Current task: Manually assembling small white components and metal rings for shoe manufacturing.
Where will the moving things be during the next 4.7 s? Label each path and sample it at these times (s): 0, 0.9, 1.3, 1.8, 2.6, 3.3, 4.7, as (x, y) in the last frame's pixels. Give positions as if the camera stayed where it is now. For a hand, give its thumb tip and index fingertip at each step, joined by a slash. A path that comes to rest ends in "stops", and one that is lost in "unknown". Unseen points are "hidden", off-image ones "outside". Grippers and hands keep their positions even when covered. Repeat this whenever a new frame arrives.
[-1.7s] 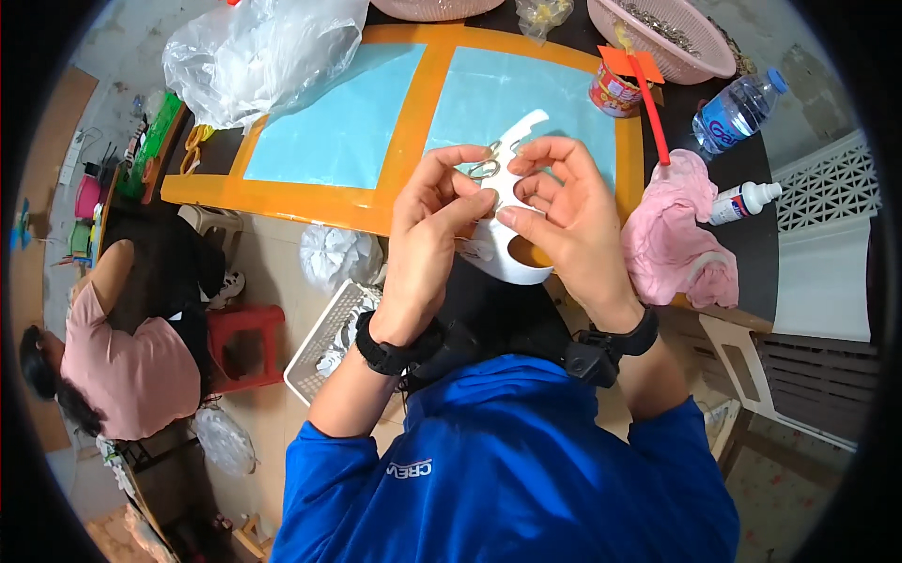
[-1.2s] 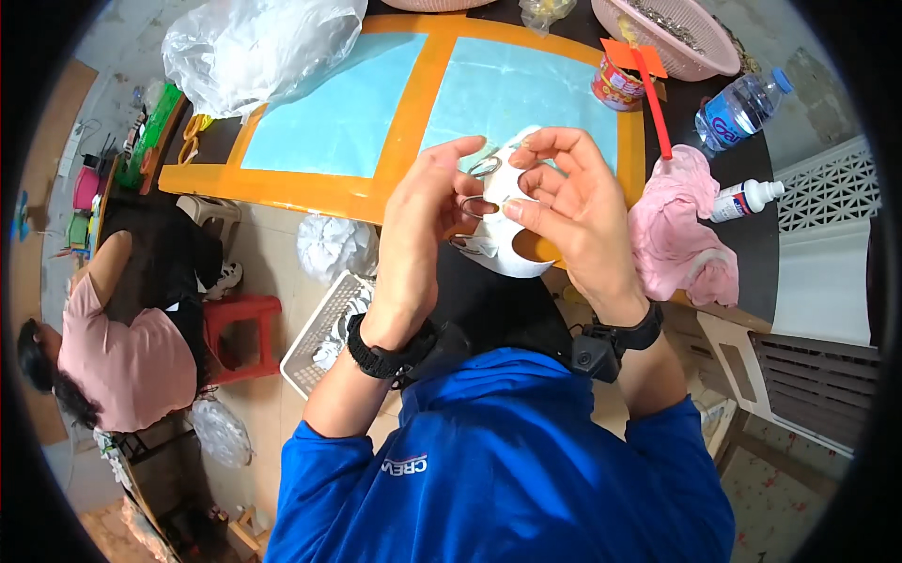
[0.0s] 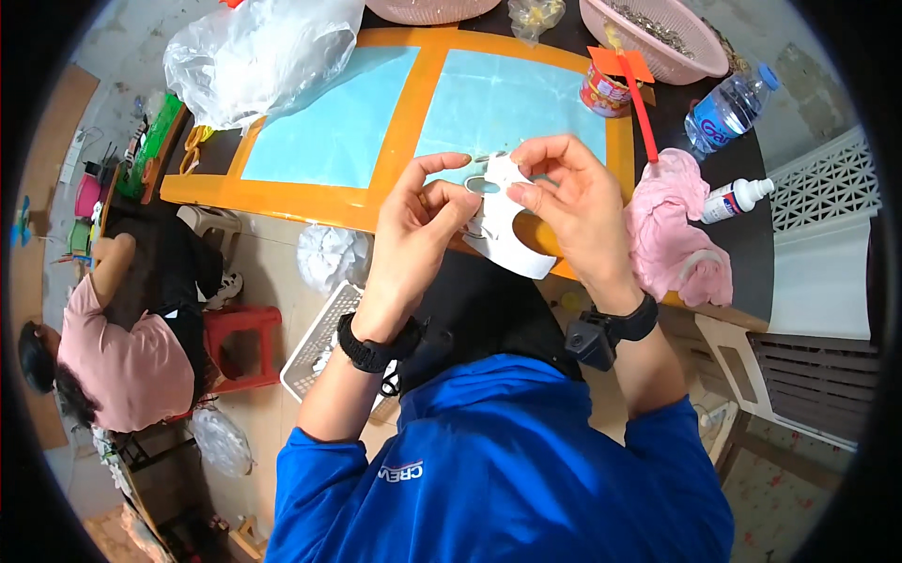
white shoe upper piece with metal rings: (499, 208) (495, 194) (493, 200) (489, 204) (486, 195) (481, 210) (496, 198)
left hand: (473, 197)/(464, 162) (471, 232)/(484, 210) (495, 261)/(505, 240) (498, 267)/(505, 243) (466, 211)/(472, 171) (454, 207)/(462, 152) (463, 189)/(486, 138)
right hand: (507, 191)/(518, 158) (509, 185)/(503, 168) (506, 179)/(496, 161) (508, 174)/(486, 154) (508, 171)/(497, 151) (495, 202)/(479, 176) (519, 180)/(493, 158)

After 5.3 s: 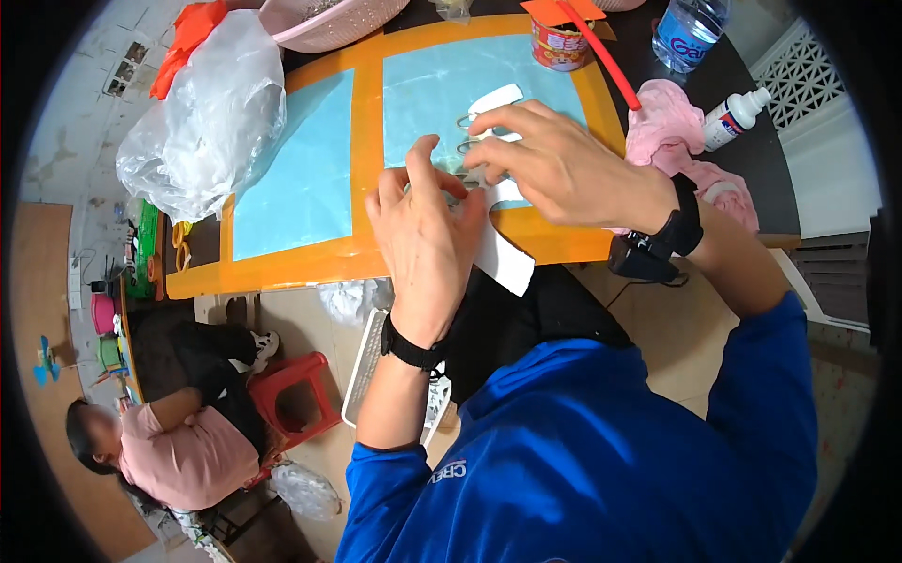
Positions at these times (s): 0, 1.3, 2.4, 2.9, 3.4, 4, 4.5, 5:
left hand: (470, 196)/(437, 136) (478, 199)/(450, 139) (467, 200)/(432, 117) (475, 198)/(435, 113) (470, 198)/(427, 114) (477, 197)/(436, 107) (476, 199)/(415, 116) (459, 213)/(427, 139)
right hand: (515, 172)/(478, 159) (491, 165)/(484, 144) (495, 178)/(469, 169) (493, 180)/(473, 172) (520, 196)/(491, 179) (545, 167)/(520, 151) (539, 187)/(502, 171) (529, 185)/(497, 168)

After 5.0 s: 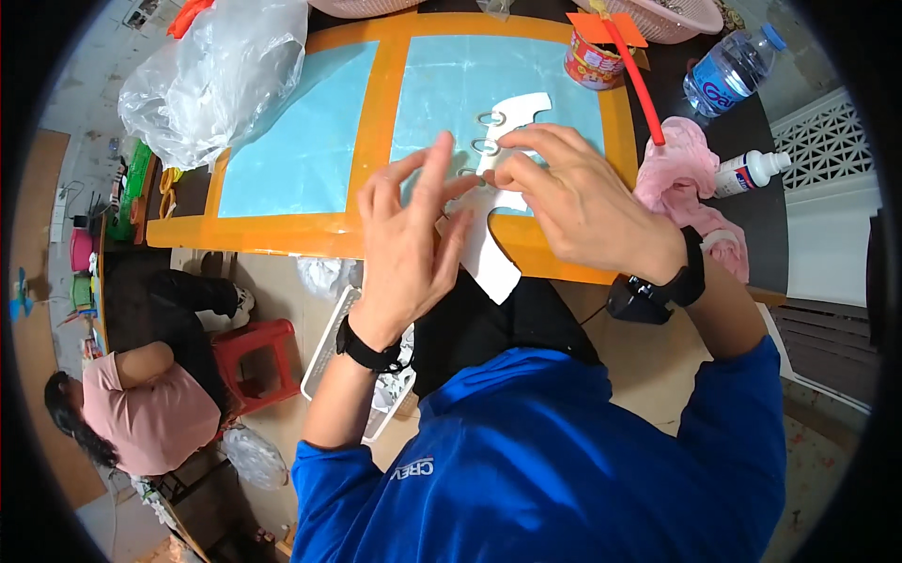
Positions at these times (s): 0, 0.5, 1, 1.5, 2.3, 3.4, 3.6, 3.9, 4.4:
white shoe upper piece with metal rings: (488, 196) (493, 196) (486, 194) (483, 201) (496, 189) (475, 203) (474, 207) (477, 206) (469, 204)
left hand: (458, 210)/(443, 130) (462, 215)/(487, 143) (455, 207)/(466, 141) (448, 197)/(429, 116) (462, 176)/(488, 94) (449, 215)/(444, 145) (454, 214)/(449, 146) (454, 209)/(461, 143) (439, 205)/(440, 131)
right hand: (535, 195)/(506, 172) (537, 195)/(509, 170) (544, 197)/(511, 184) (546, 211)/(506, 192) (552, 223)/(520, 204) (487, 212)/(475, 184) (489, 210)/(475, 181) (488, 215)/(481, 182) (484, 218)/(473, 176)

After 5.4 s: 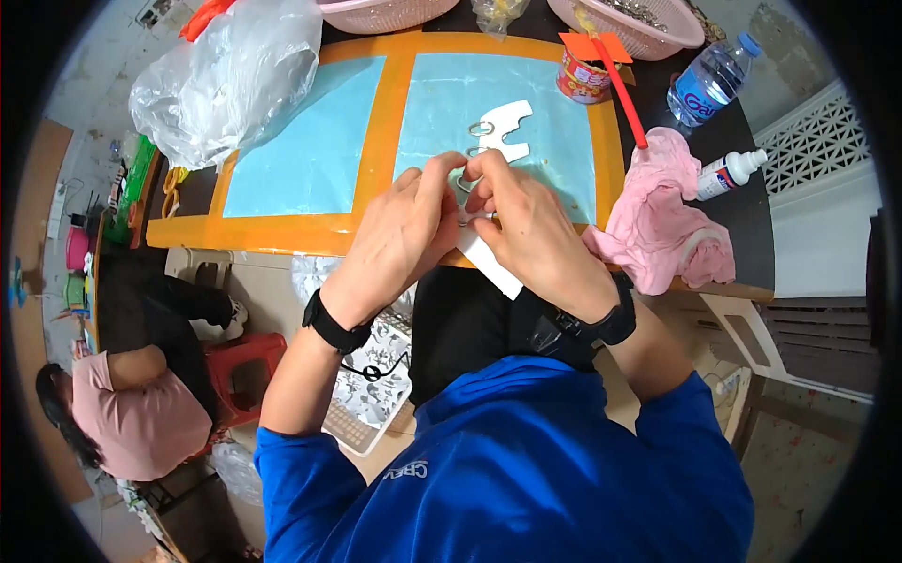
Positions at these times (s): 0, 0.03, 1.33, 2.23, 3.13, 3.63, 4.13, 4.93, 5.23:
left hand: (447, 217)/(461, 162) (445, 219)/(458, 166) (453, 223)/(468, 168) (449, 231)/(458, 189) (450, 265)/(472, 230) (460, 277)/(478, 236) (475, 276)/(482, 235) stops
right hand: (481, 216)/(475, 179) (480, 216)/(474, 180) (482, 217)/(474, 185) (464, 242)/(463, 224) (510, 266)/(484, 233) (543, 255)/(513, 239) (485, 203)/(466, 177) (491, 205)/(486, 179) (495, 204)/(485, 176)

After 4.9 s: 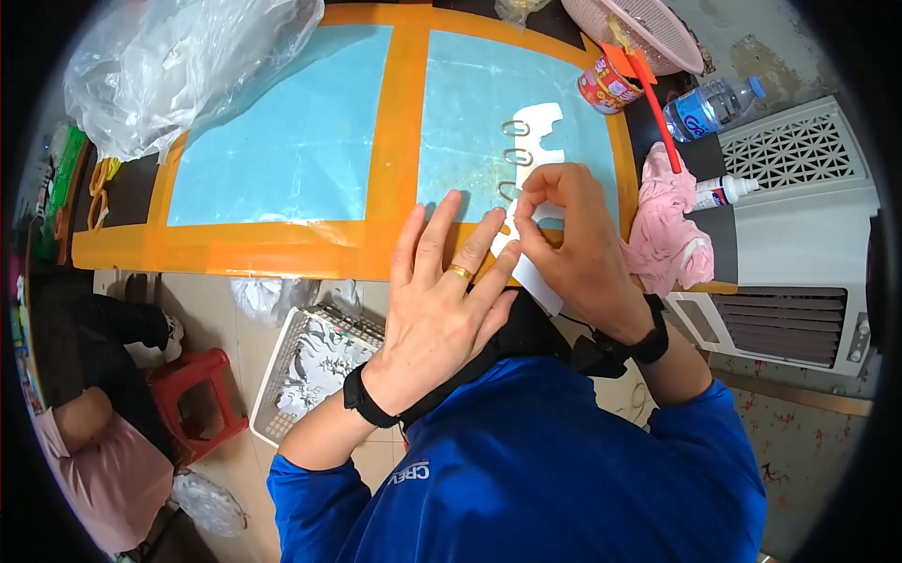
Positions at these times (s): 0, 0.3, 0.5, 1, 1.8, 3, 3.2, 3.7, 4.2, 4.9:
left hand: (502, 296)/(514, 249) (500, 295)/(514, 252) (496, 293)/(510, 254) (488, 287)/(510, 253) (447, 287)/(498, 247) (477, 253)/(501, 201) (490, 218)/(528, 160) (495, 200)/(531, 129) (496, 182)/(531, 115) (466, 233)/(521, 170)
right hand: (523, 214)/(527, 187) (527, 213)/(527, 183) (524, 216)/(528, 180) (557, 206)/(560, 183) (546, 253)/(531, 216) (544, 275)/(534, 257) (547, 275)/(537, 256) (540, 283)/(531, 262) (578, 255)/(573, 227) (579, 224)/(571, 199)

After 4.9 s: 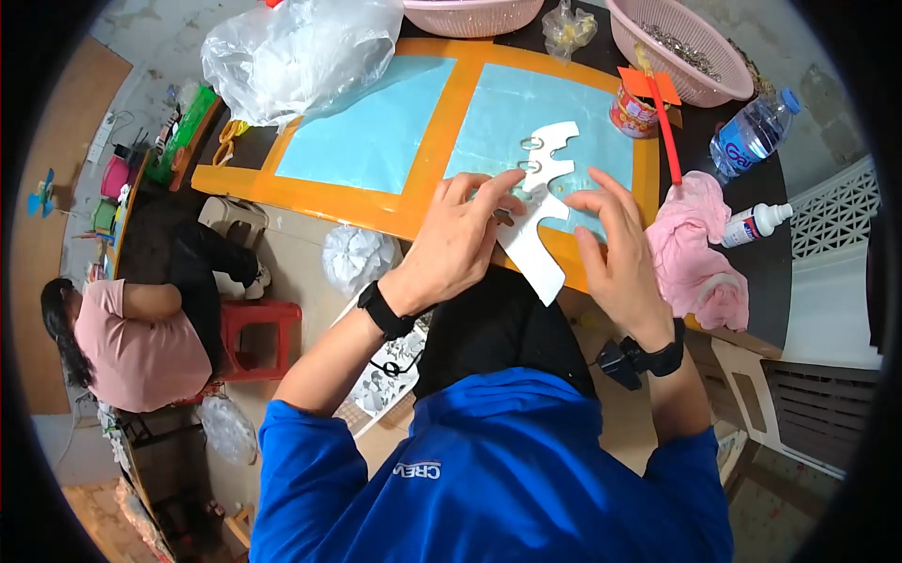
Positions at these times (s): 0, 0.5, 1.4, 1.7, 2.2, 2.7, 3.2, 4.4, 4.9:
white shoe upper piece with metal rings: (533, 205) (536, 200) (537, 206) (532, 202) (508, 195) (504, 192) (505, 181) (516, 187) (527, 195)
left hand: (483, 223)/(525, 173) (496, 234)/(538, 181) (531, 269)/(548, 228) (546, 297)/(578, 263) (473, 249)/(459, 179) (461, 218)/(478, 163) (449, 183)/(478, 136) (488, 223)/(505, 213) (505, 213)/(520, 210)
right hand: (584, 231)/(574, 206) (561, 243)/(547, 219) (582, 193)/(585, 176) (575, 188)/(572, 172) (573, 184)/(575, 159) (555, 195)/(552, 152) (536, 198)/(530, 160) (527, 183)/(519, 162) (532, 195)/(523, 169)

